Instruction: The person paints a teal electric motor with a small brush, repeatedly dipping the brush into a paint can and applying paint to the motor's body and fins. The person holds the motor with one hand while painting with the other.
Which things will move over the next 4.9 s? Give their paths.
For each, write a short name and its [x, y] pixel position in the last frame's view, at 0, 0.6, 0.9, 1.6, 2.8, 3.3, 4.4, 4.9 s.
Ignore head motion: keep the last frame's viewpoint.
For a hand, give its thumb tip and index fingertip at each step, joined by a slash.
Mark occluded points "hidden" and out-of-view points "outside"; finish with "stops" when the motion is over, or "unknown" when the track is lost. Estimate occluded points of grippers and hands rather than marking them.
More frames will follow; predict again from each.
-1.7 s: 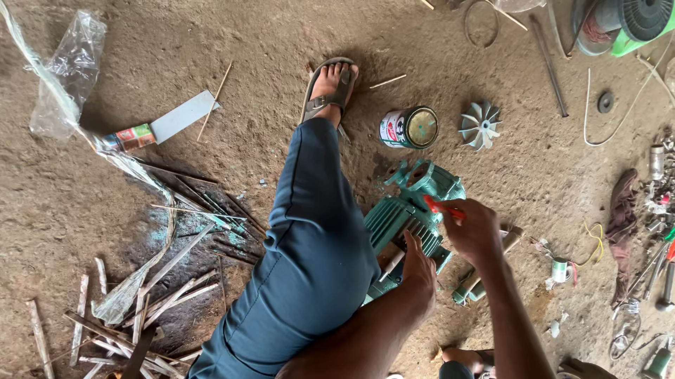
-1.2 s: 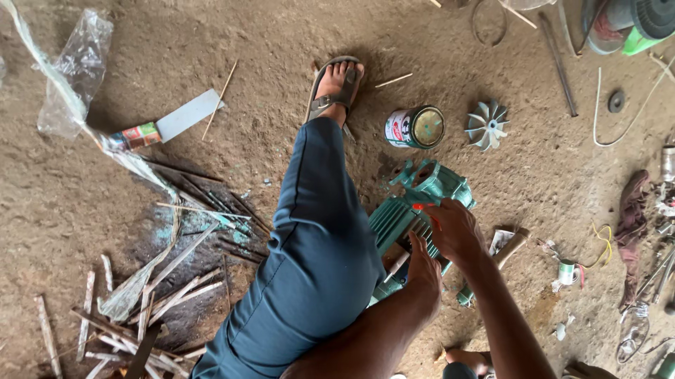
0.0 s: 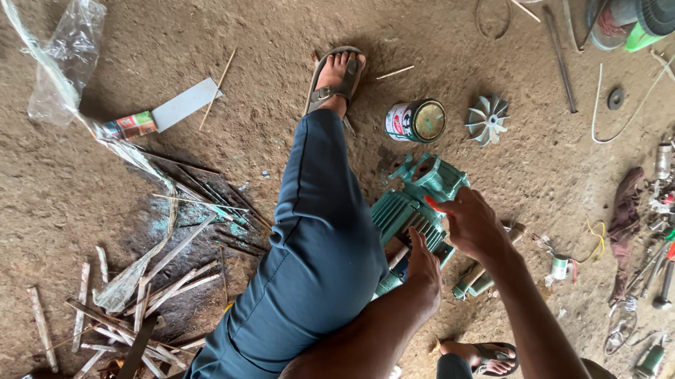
small red-handled paintbrush: [432, 203] [425, 206] [435, 212] [441, 208] [453, 209] [436, 205] [465, 274] [312, 325]
right hand: [453, 216]/[435, 209] [438, 228]/[428, 216] [452, 231]/[437, 222] [459, 224]/[448, 213] [463, 217]/[452, 204] [451, 217]/[435, 203] [472, 301]/[476, 292] [324, 333]/[320, 328]

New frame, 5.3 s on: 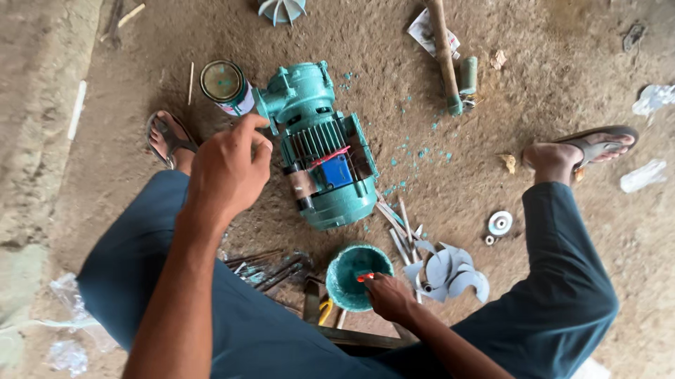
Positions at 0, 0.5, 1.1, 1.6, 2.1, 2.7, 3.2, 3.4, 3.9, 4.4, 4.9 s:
small red-handled paintbrush: [364, 278] [363, 291] [382, 274] [415, 199] [400, 176] [403, 157] [396, 139] [383, 131] [416, 177] [393, 161] [381, 148]
left hand: [265, 147]/[261, 125] [263, 139]/[247, 105] [265, 141]/[247, 107] [290, 147]/[278, 118] [292, 140]/[282, 116] [293, 134]/[277, 110] [268, 159]/[258, 137] [259, 164]/[250, 141] [272, 164]/[264, 146] [293, 162]/[280, 148] [286, 156]/[272, 128]
right hand: [367, 291]/[366, 283] [368, 296]/[376, 304] [401, 283]/[394, 278] [441, 214]/[434, 205] [422, 192]/[419, 182] [426, 172]/[422, 161] [422, 142]/[417, 135] [410, 138]/[402, 133] [443, 190]/[434, 182] [412, 162]/[408, 157] [400, 146]/[393, 145]

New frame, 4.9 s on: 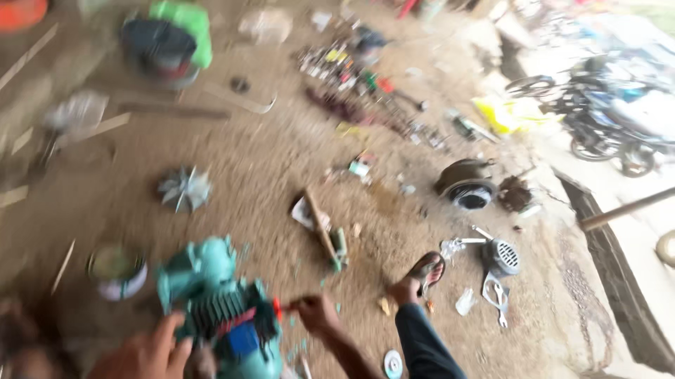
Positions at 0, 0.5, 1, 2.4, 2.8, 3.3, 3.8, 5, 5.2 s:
small red-handled paintbrush: [281, 308] [280, 304] [298, 275] [282, 278] [281, 270] [266, 263] hidden [277, 254] [284, 259]
left hand: [183, 331]/[168, 303] [188, 334]/[181, 308] [203, 323]/[185, 306] [214, 320]/[189, 305] [211, 313]/[191, 307] [199, 330]/[188, 300] [212, 332]/[178, 290] [200, 328]/[186, 303] [197, 333]/[182, 295]
right hand: [298, 304]/[291, 304] [293, 296]/[288, 297] [318, 269]/[311, 271] [286, 266]/[287, 268] [285, 262]/[286, 264] [258, 269]/[269, 271] [267, 264]/[278, 261] [276, 242]/[280, 245] [281, 244]/[286, 246]

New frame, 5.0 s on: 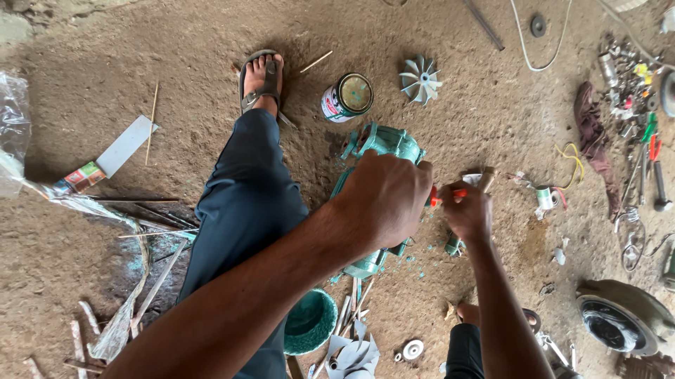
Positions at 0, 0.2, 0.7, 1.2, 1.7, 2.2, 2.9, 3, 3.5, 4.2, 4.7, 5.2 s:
small red-handled paintbrush: [437, 197] [435, 205] [433, 204] [420, 218] [426, 221] [427, 211] [407, 245] [410, 247] [401, 257] [392, 270] [410, 266] [421, 259]
left hand: [400, 206]/[402, 178] [394, 206]/[404, 169] [395, 202]/[398, 179] [397, 203]/[387, 178] [394, 204]/[385, 182] [381, 205]/[367, 187] [372, 203]/[367, 179] [373, 203]/[368, 179] [384, 208]/[371, 188] [386, 203]/[385, 180] [397, 219]/[389, 189] [387, 212]/[394, 181]
right hand: [447, 188]/[445, 193] [448, 194]/[447, 198] [447, 201]/[442, 200] [440, 214]/[435, 216] [444, 220]/[439, 221] [445, 214]/[439, 214] [420, 240]/[415, 245] [422, 244]/[418, 247] [406, 267]/[401, 265] [394, 278]/[392, 277] [411, 278]/[411, 273] [428, 277]/[429, 270]

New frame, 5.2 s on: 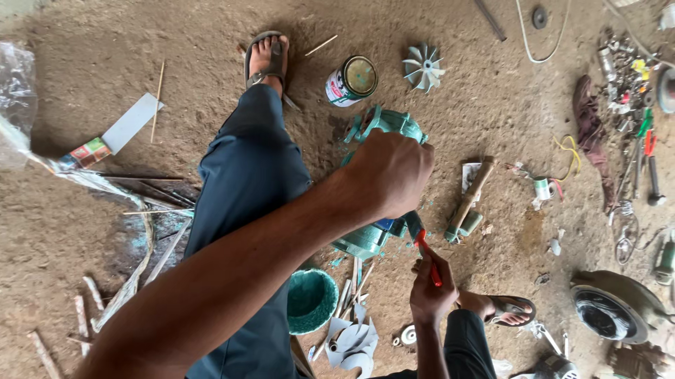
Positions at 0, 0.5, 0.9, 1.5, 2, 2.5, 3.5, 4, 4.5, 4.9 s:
small red-handled paintbrush: [422, 242] [407, 246] [395, 240] [405, 248] [408, 240] [400, 246] [382, 250] [383, 246] [397, 253] [392, 249]
left hand: [392, 187]/[399, 158] [398, 185]/[400, 167] [398, 183]/[397, 165] [403, 186]/[398, 167] [400, 184]/[396, 168] [387, 179]/[387, 162] [391, 188]/[378, 171] stops
right hand: [429, 260]/[430, 253] [410, 258]/[409, 255] [393, 245]/[394, 250] [410, 252]/[408, 255] [411, 247]/[408, 248] [402, 257]/[403, 255] [377, 267]/[380, 259] [377, 261]/[378, 257] [398, 268]/[396, 264] [392, 263]/[390, 259]

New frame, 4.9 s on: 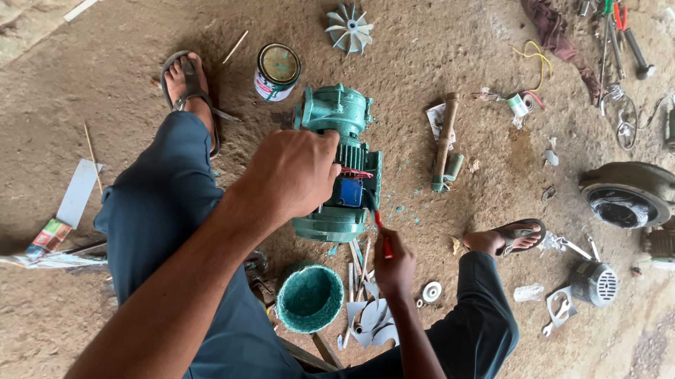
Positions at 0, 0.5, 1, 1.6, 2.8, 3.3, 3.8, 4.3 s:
small red-handled paintbrush: [379, 221] [390, 235] [383, 218] [382, 215] [375, 219] [365, 218] [384, 234] [310, 277]
left hand: [335, 170]/[318, 155] [336, 172]/[319, 160] [331, 174]/[316, 156] [323, 176]/[311, 159] [313, 176]/[306, 157] [317, 177]/[312, 155] [327, 176]/[319, 157] [325, 175]/[316, 159]
right hand: [382, 234]/[380, 232] [400, 250]/[397, 245] [389, 235]/[387, 229] [391, 220]/[385, 217] [384, 230]/[379, 228] [371, 232]/[366, 225] [396, 244]/[392, 236] [312, 279]/[310, 276]

